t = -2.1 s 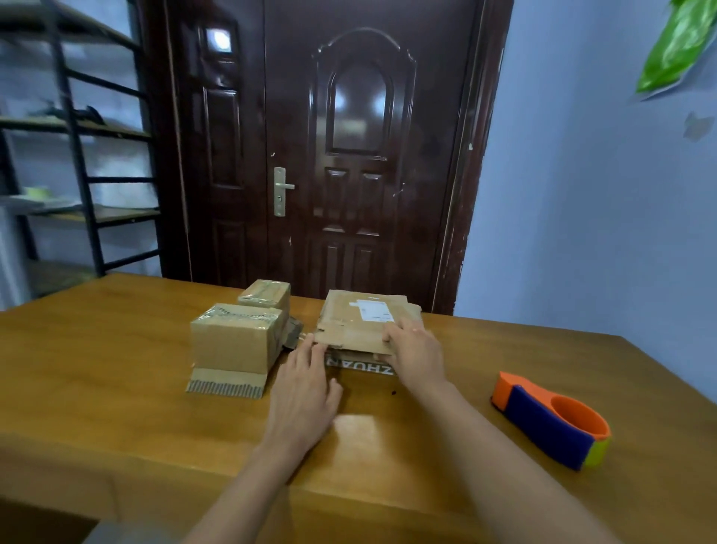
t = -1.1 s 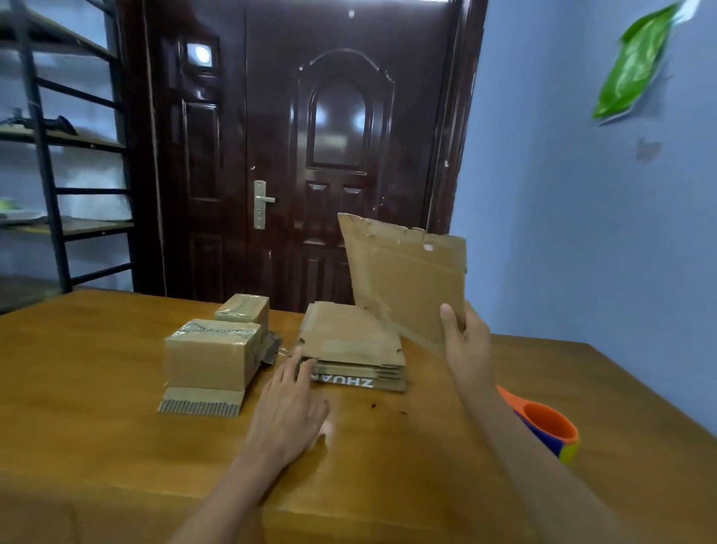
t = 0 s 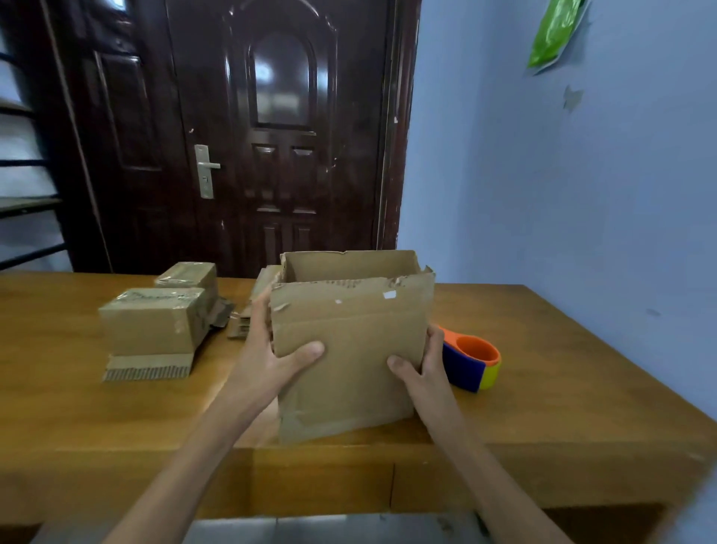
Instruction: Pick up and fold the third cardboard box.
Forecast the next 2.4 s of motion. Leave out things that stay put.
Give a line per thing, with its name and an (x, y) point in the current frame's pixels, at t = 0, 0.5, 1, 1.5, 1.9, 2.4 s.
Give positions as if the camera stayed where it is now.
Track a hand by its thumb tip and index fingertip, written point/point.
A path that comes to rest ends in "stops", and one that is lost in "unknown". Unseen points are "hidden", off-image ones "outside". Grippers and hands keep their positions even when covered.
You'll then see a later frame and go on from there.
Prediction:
brown cardboard box with white label: (352, 342) (363, 340) (360, 342) (361, 350) (359, 349) (297, 362)
left hand: (329, 350)/(288, 284) (340, 314)/(313, 286) (316, 294)/(316, 285) (308, 304)/(324, 299) (322, 314)/(323, 293) (385, 338)/(368, 319)
right hand: (381, 355)/(412, 318) (420, 287)/(413, 270) (414, 288)/(414, 264) (418, 297)/(395, 291) (422, 294)/(388, 297) (375, 372)/(367, 358)

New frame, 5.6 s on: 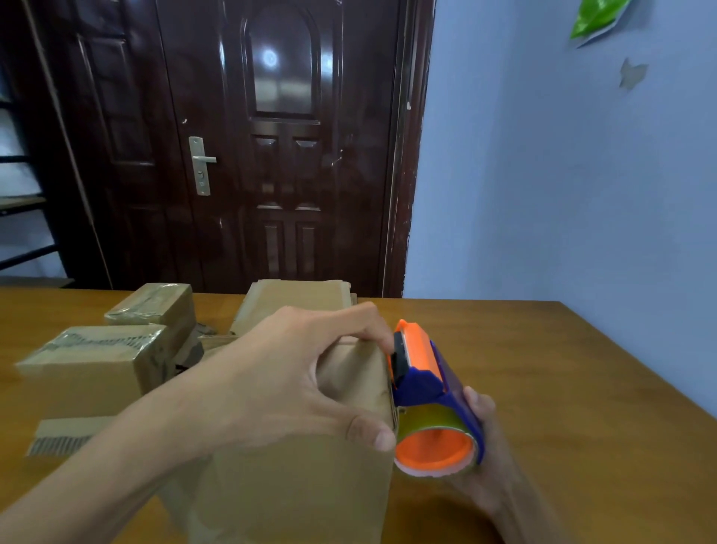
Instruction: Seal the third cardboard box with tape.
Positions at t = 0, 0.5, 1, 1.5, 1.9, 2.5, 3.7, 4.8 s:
brown cardboard box with white label: (291, 454) (292, 458) (295, 458) (276, 491) (276, 513) (327, 472) (312, 461) (324, 450)
orange and blue tape dispenser: hidden hidden (431, 403) (415, 456) (433, 484) (343, 373) (488, 366) (516, 422)
left hand: (394, 443)/(388, 359) (392, 428)/(381, 390) (401, 421)/(359, 394) (387, 462)/(383, 390) (397, 477)/(378, 399) (262, 424)/(234, 328) (226, 421)/(254, 370) (252, 445)/(260, 394)

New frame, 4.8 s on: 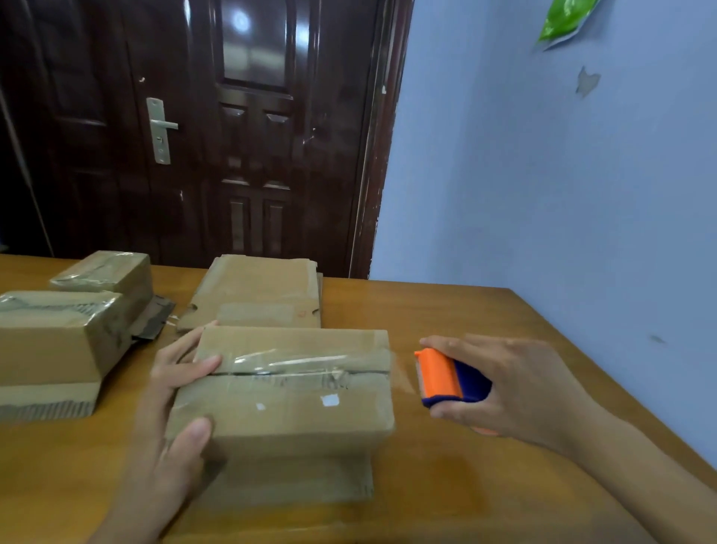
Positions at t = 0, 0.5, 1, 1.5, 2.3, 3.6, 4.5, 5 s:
brown cardboard box with white label: (286, 409) (321, 422) (314, 414) (318, 412) (310, 417) (282, 417) (302, 414) (309, 425)
orange and blue tape dispenser: (459, 384) (437, 389) (450, 389) (435, 391) (460, 386) (475, 413) stops
left hand: (215, 405)/(224, 358) (351, 373)/(395, 299) (408, 417)/(405, 314) (404, 415)/(407, 313) (407, 406)/(395, 316) (273, 406)/(257, 348) (296, 399)/(215, 333) (285, 425)/(224, 371)
right hand: (430, 409)/(423, 340) (410, 416)/(412, 337) (424, 400)/(431, 338) (405, 400)/(422, 364) (407, 391)/(426, 338) (267, 368)/(270, 337) (358, 356)/(379, 329) (370, 339)/(368, 336)

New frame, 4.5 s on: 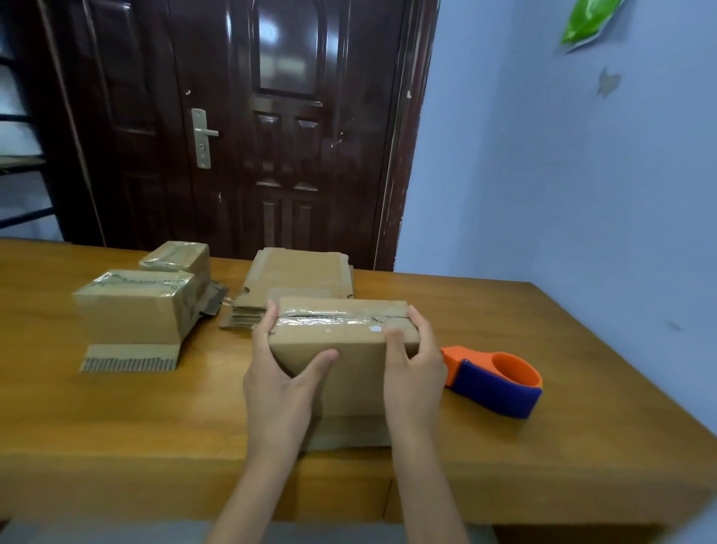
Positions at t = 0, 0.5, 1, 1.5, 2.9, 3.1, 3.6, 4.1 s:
orange and blue tape dispenser: (493, 380) (493, 380) (493, 380) (493, 380) (462, 377) (453, 383) (436, 412) (428, 372)
left hand: (343, 351)/(277, 299) (336, 369)/(287, 327) (380, 368)/(367, 324) (363, 360)/(367, 320) (395, 339)/(404, 329) (399, 360)/(417, 343) (370, 368)/(377, 370) (306, 333)/(308, 333)
right hand: (393, 321)/(409, 302) (401, 311)/(398, 311) (368, 293)/(368, 274) (376, 352)/(369, 323) (459, 393)/(439, 320) (448, 397)/(425, 321) (434, 434)/(436, 354) (447, 388)/(440, 376)

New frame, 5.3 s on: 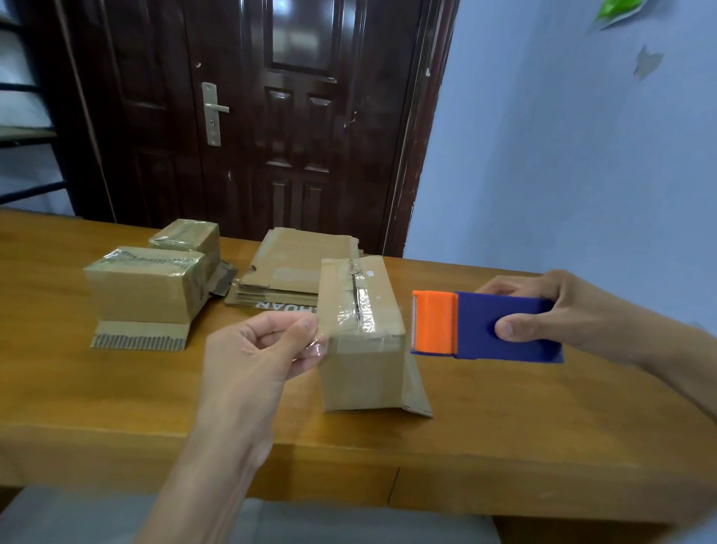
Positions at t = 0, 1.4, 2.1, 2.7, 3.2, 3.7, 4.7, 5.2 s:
brown cardboard box with white label: (361, 334) (372, 332) (373, 337) (373, 336) (373, 335) (380, 337) stops
orange and blue tape dispenser: (484, 326) (468, 343) (467, 353) (450, 359) (471, 357) (462, 350) (545, 408) (545, 408)
left hand: (311, 323)/(313, 320) (327, 321)/(334, 337) (397, 313)/(412, 301) (400, 315)/(410, 301) (401, 318)/(410, 305) stops
right hand: (500, 324)/(478, 324) (472, 332)/(499, 360) (472, 346)/(472, 371) (425, 339)/(422, 302) (436, 360)/(437, 299) (425, 376)/(427, 320) (455, 363)/(476, 320) (414, 362)/(418, 329)

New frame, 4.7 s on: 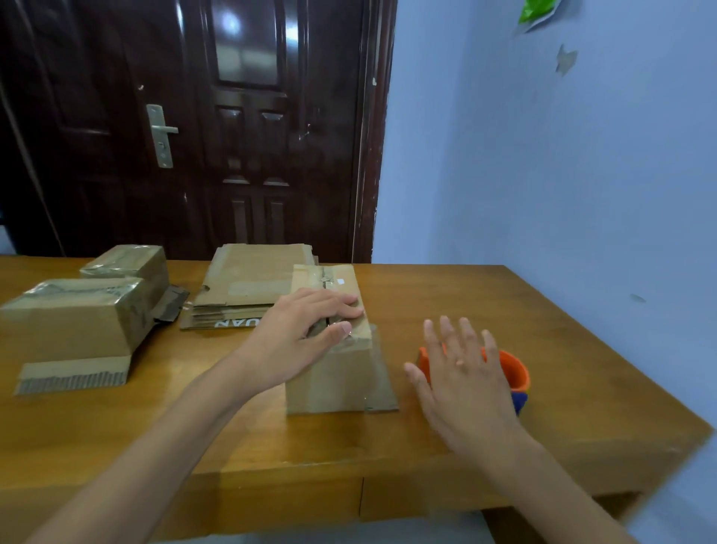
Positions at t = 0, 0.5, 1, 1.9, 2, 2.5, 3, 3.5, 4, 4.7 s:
brown cardboard box with white label: (329, 345) (328, 348) (333, 341) (332, 342) (331, 342) (330, 343) (331, 339) (325, 345) (325, 360) (312, 362)
left hand: (350, 320)/(360, 306) (351, 321)/(362, 307) (287, 327)/(304, 312) (289, 334)/(303, 316) (286, 312)/(305, 311) (316, 342)/(304, 313) (310, 334)/(307, 315) (319, 355)/(333, 327) (308, 314)/(321, 291) (267, 316)/(263, 291)
right hand: (407, 360)/(426, 314) (360, 363)/(366, 329) (386, 338)/(366, 314) (386, 338)/(365, 319) (381, 320)/(363, 322) (362, 332)/(363, 318) (361, 331)/(361, 317) (394, 319)/(376, 305) (370, 298)/(353, 289) (365, 313)/(355, 298)

